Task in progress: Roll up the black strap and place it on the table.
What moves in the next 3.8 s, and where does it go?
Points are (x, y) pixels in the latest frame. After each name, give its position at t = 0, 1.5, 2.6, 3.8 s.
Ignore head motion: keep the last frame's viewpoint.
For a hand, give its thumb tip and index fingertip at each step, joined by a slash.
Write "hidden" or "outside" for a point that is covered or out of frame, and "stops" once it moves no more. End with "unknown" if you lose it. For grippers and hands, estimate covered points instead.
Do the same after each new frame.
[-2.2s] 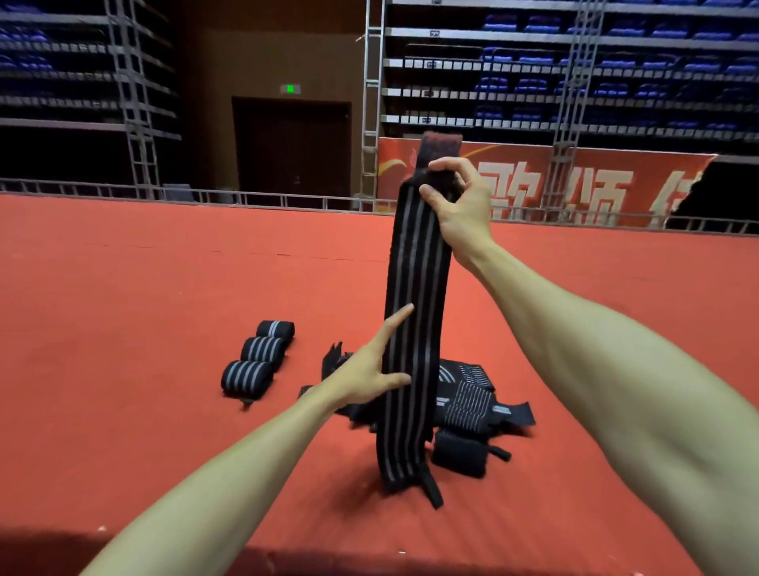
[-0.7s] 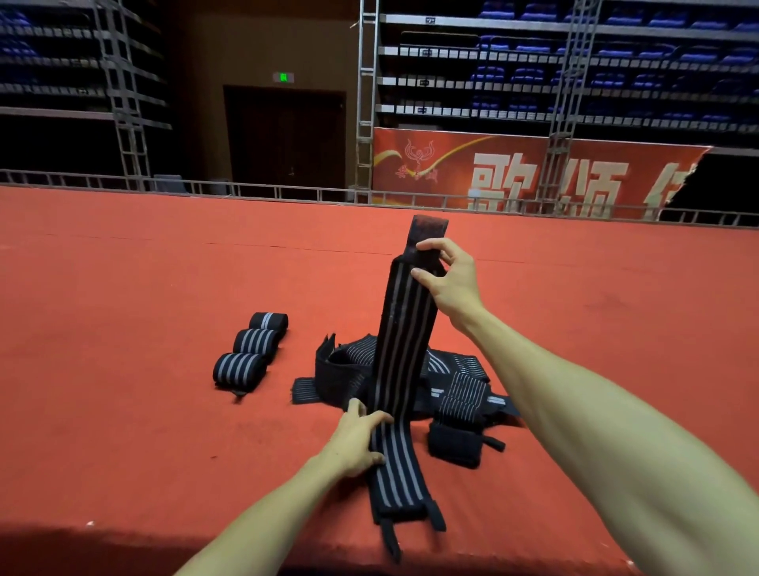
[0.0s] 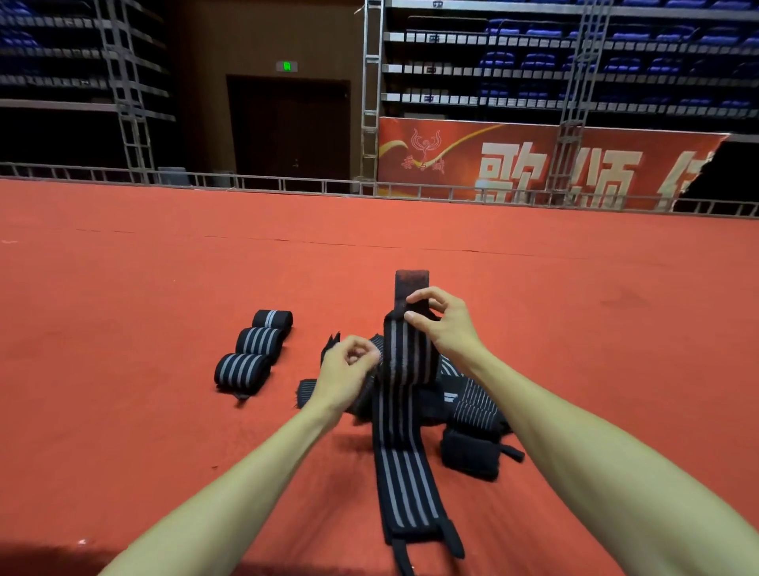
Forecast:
black strap with wide grey stripes: (401, 410) (403, 361) (405, 353) (403, 349)
left hand: (376, 351)/(377, 352) (394, 308)/(397, 305) (400, 291)/(403, 299) (400, 301)/(405, 297)
right hand: (405, 317)/(406, 306) (398, 314)/(405, 309) (406, 300)/(408, 294) (405, 296)/(403, 298)

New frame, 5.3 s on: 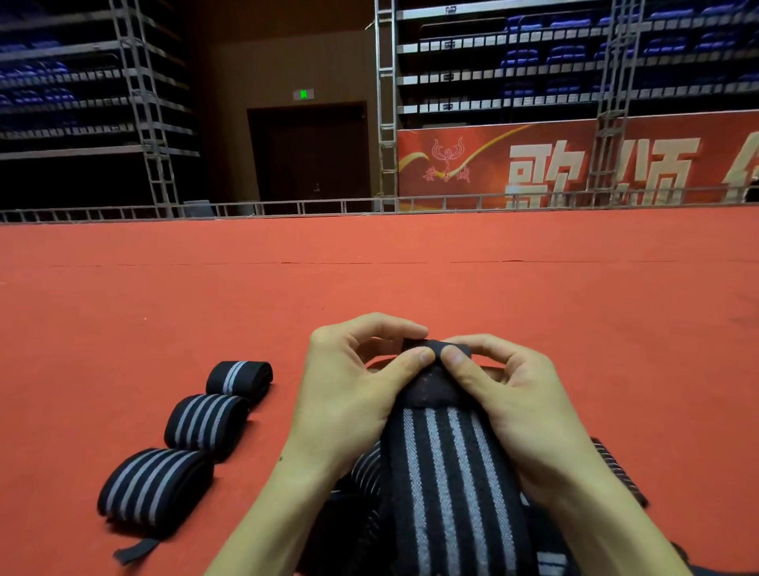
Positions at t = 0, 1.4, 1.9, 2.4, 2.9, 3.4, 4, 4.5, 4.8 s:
black strap with wide grey stripes: (446, 463) (444, 429) (444, 423) (442, 408) (441, 409) (446, 419) (446, 413) (444, 405) (442, 405)
right hand: (444, 354)/(430, 354) (445, 355)/(438, 330) (444, 373)/(443, 341) (443, 349)/(441, 318) (452, 353)/(443, 308) (450, 341)/(436, 334) (445, 366)/(447, 328) (435, 364)/(445, 318) (438, 354)/(446, 319)

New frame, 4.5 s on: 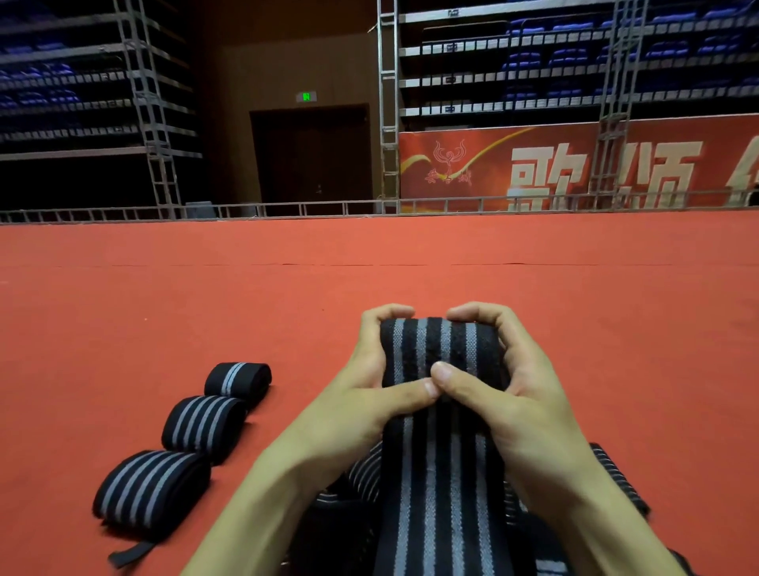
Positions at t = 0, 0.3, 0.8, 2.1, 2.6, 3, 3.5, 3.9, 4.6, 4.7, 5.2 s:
black strap with wide grey stripes: (441, 410) (440, 410) (430, 407) (442, 395) (445, 395) (449, 395) (447, 390) (440, 378) (450, 392) (450, 392) (442, 381)
left hand: (437, 387)/(424, 313) (450, 380)/(423, 337) (423, 374)/(422, 332) (441, 387)/(436, 327) (437, 388)/(433, 325) (430, 374)/(435, 326) (445, 363)/(442, 331) (433, 391)/(422, 308) (457, 368)/(442, 337) (439, 340)/(440, 339) (440, 391)/(426, 331)
right hand: (432, 368)/(443, 322) (435, 358)/(444, 322) (435, 347)/(440, 328) (452, 410)/(446, 324) (427, 377)/(446, 333) (440, 353)/(444, 318) (439, 410)/(447, 341) (438, 379)/(444, 315) (444, 377)/(465, 336) (446, 384)/(465, 340) (454, 350)/(451, 313)

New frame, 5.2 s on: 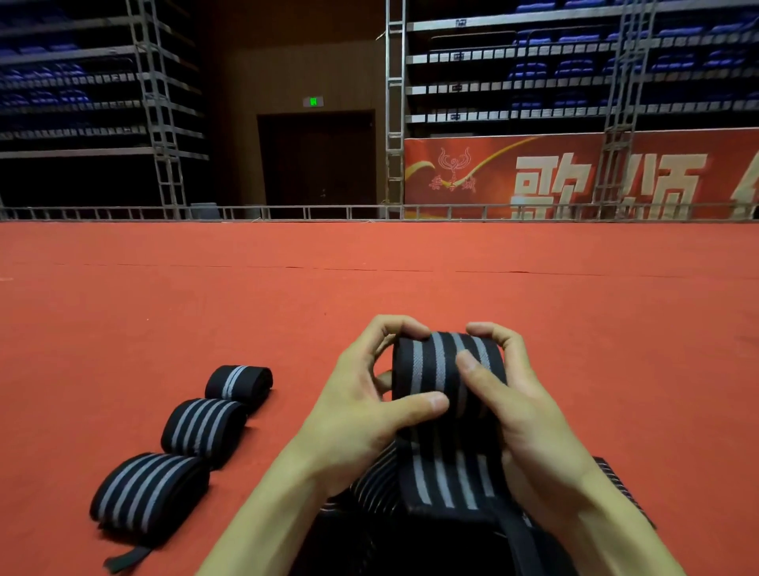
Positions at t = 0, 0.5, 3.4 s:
black strap with wide grey stripes: (448, 392) (448, 384) outside
left hand: (446, 403)/(433, 341) (436, 385)/(432, 341) outside/(30, 554)
right hand: (463, 362)/(459, 323) (429, 399)/(463, 321) outside/(77, 550)

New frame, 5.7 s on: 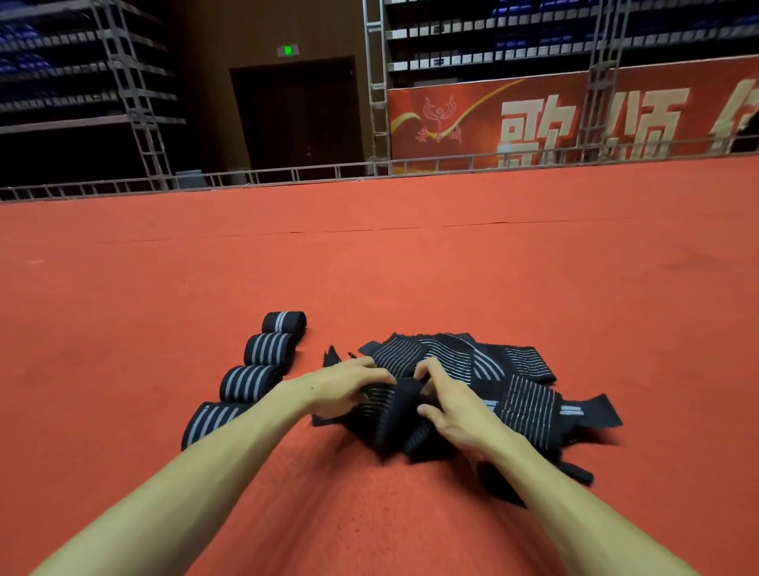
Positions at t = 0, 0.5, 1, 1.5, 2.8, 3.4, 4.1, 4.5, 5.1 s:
black pinstriped strap with logo: (397, 413) (424, 411) (456, 421) (450, 451) (519, 486) (533, 438) (647, 530) (625, 546) (624, 553)
black pinstriped strap: (528, 410) (528, 410) (528, 410) (528, 410) (528, 410) (528, 410) (528, 410) (532, 407) (508, 461)
left hand: (372, 397)/(390, 381) (381, 387)/(392, 364) unknown
right hand: (419, 406)/(417, 381) (461, 391)/(464, 378) (538, 419)/(514, 401) (544, 408)/(542, 404) (561, 420)/(563, 394) (566, 357)/(572, 319) (669, 415)/(660, 381) (652, 445)/(651, 414) (642, 452)/(642, 420)

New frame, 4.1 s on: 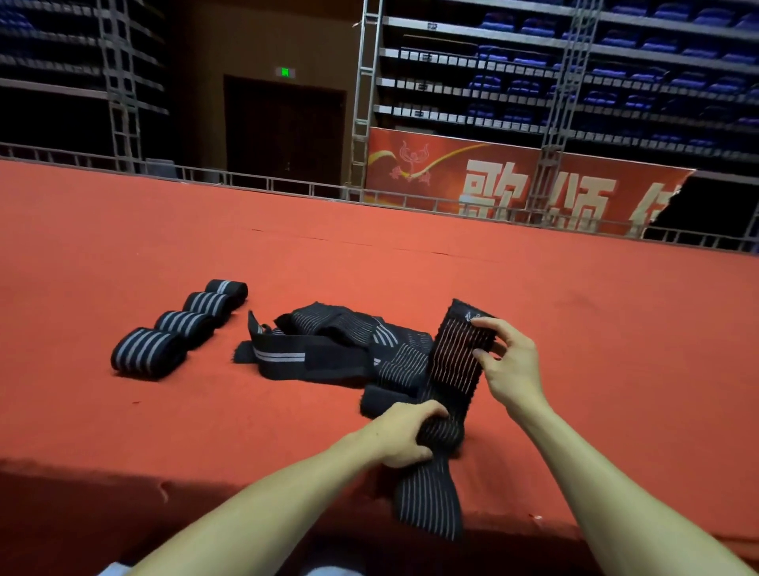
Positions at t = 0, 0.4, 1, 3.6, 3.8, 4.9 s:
black pinstriped strap with logo: (444, 416) (434, 437) (432, 440) (356, 381) stops
black pinstriped strap: (403, 366) (415, 364) (387, 395) (247, 398) (261, 396) (257, 391)
left hand: (429, 449)/(441, 408) (404, 361)/(394, 356) (382, 378)/(400, 357) (260, 376)/(272, 377) (254, 385)/(288, 384) (300, 371)/(321, 357)
right hand: (475, 351)/(467, 322) (473, 382)/(469, 354) (466, 386)/(462, 356) (404, 312)/(395, 280) (404, 319)/(394, 289) (395, 340)/(380, 310)

